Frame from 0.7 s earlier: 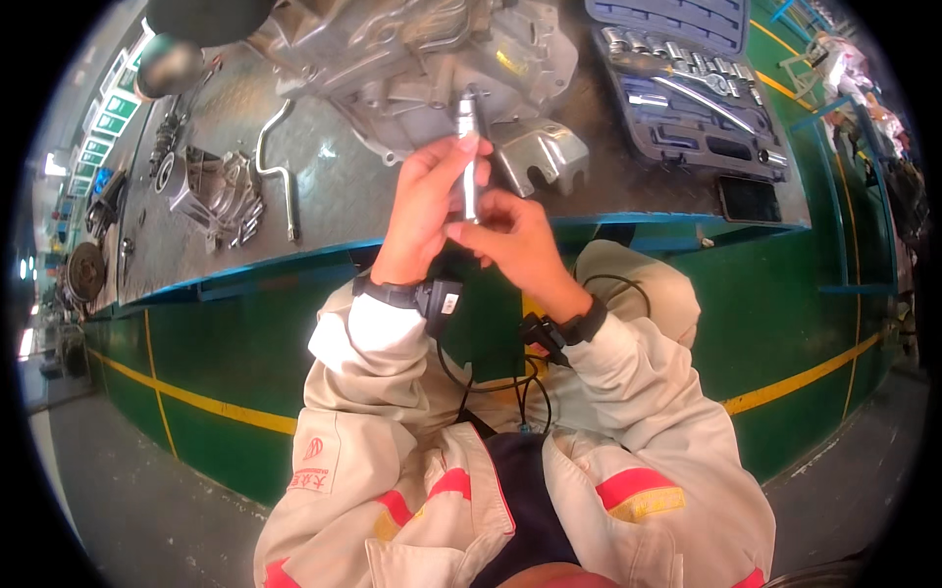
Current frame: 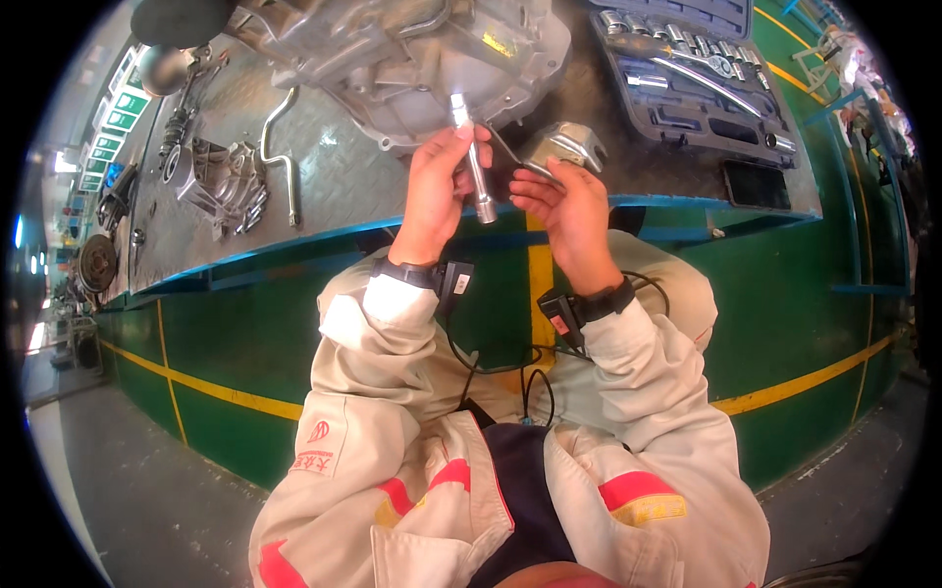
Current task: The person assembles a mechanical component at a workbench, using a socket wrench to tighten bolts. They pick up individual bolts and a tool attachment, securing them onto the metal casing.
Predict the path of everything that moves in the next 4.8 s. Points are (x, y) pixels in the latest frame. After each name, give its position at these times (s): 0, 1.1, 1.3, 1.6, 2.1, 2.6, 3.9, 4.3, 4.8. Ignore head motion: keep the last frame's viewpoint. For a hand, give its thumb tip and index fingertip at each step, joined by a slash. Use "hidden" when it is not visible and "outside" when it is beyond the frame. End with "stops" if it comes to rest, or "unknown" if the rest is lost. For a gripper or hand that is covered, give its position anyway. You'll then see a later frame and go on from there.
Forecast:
chrome socket extension bar: (473, 159) (422, 203) (425, 203) (436, 208) (495, 252) (487, 223) (439, 200) (450, 201) (458, 203)
bent metal bracket: (556, 150) (577, 148) (579, 149) (583, 144) (585, 149) (585, 149) (510, 125) (553, 145) (577, 169)
small steel bolt: hidden (437, 191) (441, 192) (460, 193) (520, 227) hidden (653, 185) hidden hidden
left hand: (461, 127)/(483, 137) (412, 155)/(425, 176) (411, 147)/(418, 187) (425, 146)/(441, 172) (489, 202)/(532, 192) (502, 182)/(513, 189) (392, 135)/(411, 120) (401, 136)/(427, 120) (416, 143)/(447, 126)
right hand: (556, 157)/(539, 163) (579, 155)/(563, 167) (581, 159)/(569, 168) (588, 155)/(571, 164) (522, 242)/(531, 236) (568, 222)/(566, 226) (648, 210)/(657, 173) (579, 172)/(576, 141) (572, 165)/(583, 153)

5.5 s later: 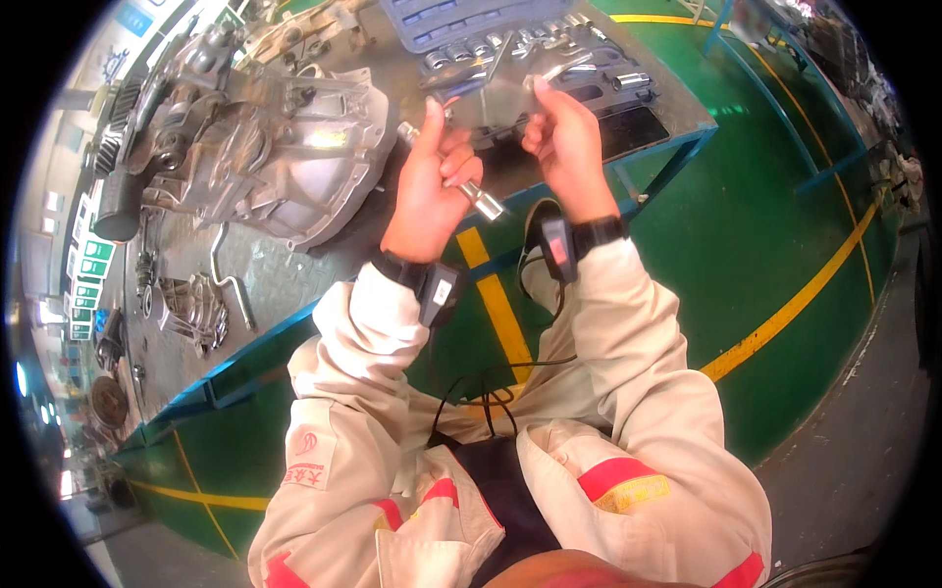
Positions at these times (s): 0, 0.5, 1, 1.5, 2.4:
chrome socket extension bar: (452, 172) (450, 132) (435, 140) (416, 150) (340, 261)
bent metal bracket: (500, 97) (520, 70) (517, 76) (514, 83) hidden
black smartphone: (633, 131) (633, 131) hidden hidden (660, 92)
left hand: (427, 109)/(452, 108) (473, 89)/(473, 98) (470, 96)/(481, 99) (442, 102)/(440, 124) (339, 208)/(352, 233)
right hand: (541, 86)/(537, 98) (531, 74)/(531, 87) (519, 81)/(526, 100) (669, 99)/(662, 109) (635, 95)/(634, 69)

